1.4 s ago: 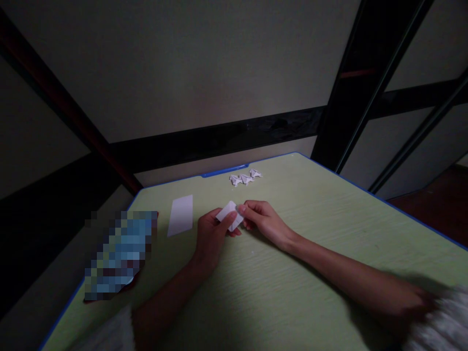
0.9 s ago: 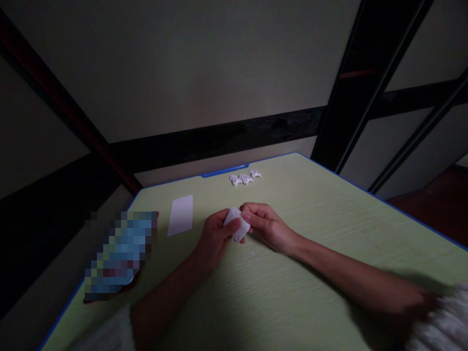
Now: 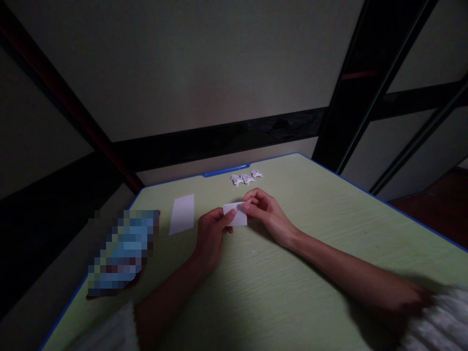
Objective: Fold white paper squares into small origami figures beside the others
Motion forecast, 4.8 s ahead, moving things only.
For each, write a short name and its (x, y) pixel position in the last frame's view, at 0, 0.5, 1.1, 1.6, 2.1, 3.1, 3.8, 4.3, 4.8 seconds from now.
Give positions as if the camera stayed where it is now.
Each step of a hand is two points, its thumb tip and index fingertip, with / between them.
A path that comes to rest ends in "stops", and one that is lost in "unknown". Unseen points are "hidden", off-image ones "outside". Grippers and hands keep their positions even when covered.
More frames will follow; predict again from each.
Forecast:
left hand: (238, 212)/(238, 215) (243, 218)/(244, 225) (233, 210)/(234, 213) (237, 211)/(238, 215) (239, 213)/(239, 221) (240, 213)/(240, 223) (241, 213)/(242, 223) stops
right hand: (241, 205)/(246, 204) (240, 208)/(245, 208) (237, 227)/(235, 215) (238, 214)/(239, 218) (239, 207)/(245, 212) (238, 210)/(242, 211) (239, 209)/(246, 216) (240, 212)/(249, 216) (242, 208)/(247, 214)

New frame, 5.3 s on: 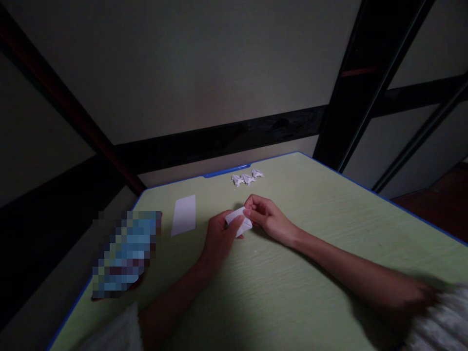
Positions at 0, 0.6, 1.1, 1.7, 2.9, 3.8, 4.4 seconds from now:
partly folded white paper square: (238, 221) (240, 222) (240, 218) (253, 215) (245, 220) stops
left hand: (245, 216)/(246, 223) (247, 217)/(245, 223) (237, 209)/(238, 207) (244, 216)/(247, 206) (240, 212)/(236, 217) (239, 214)/(234, 217) (239, 212)/(229, 205)
right hand: (240, 210)/(248, 214) (243, 209)/(252, 220) (243, 204)/(249, 216) (248, 201)/(251, 207) (239, 212)/(245, 220) (238, 221)/(245, 223) (239, 222)/(245, 224)

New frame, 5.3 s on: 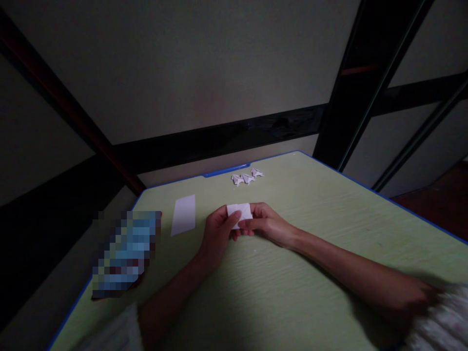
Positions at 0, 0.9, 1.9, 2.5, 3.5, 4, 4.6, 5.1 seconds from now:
right hand: (238, 227)/(237, 227) (237, 220)/(243, 210) (240, 218)/(241, 211) (240, 214)/(244, 213) (242, 212)/(241, 214) (243, 208)/(244, 211) stops

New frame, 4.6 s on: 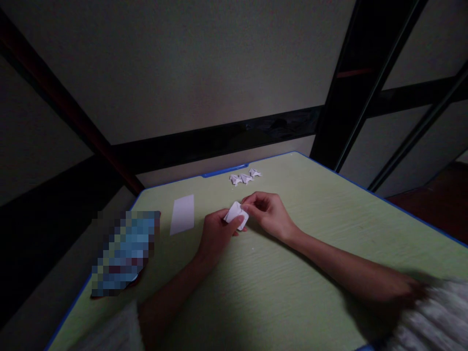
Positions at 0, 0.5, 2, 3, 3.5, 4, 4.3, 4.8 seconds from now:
left hand: (245, 216)/(244, 220) (242, 213)/(244, 222) (241, 215)/(241, 224) (236, 216)/(244, 219) (238, 212)/(239, 220) (236, 213)/(237, 223) (234, 210)/(236, 219) (238, 211)/(241, 216)
right hand: (243, 207)/(244, 210) (242, 206)/(245, 210) (238, 211)/(245, 217) (241, 207)/(246, 214) (237, 209)/(245, 215) (239, 211)/(244, 220) (237, 210)/(241, 210) (241, 211)/(240, 208)

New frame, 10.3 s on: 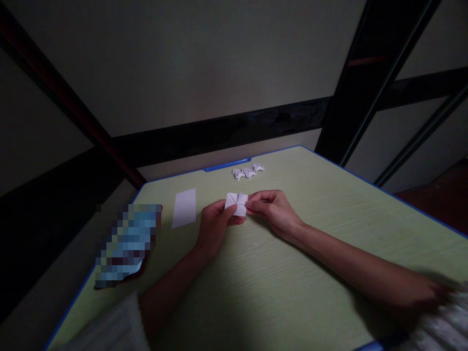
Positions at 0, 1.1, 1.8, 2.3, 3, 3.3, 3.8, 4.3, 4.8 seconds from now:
left hand: (240, 206)/(242, 204) (240, 205)/(243, 206) (243, 205)/(244, 210) (242, 204)/(244, 206) (239, 203)/(242, 206) (242, 206)/(244, 211) stops

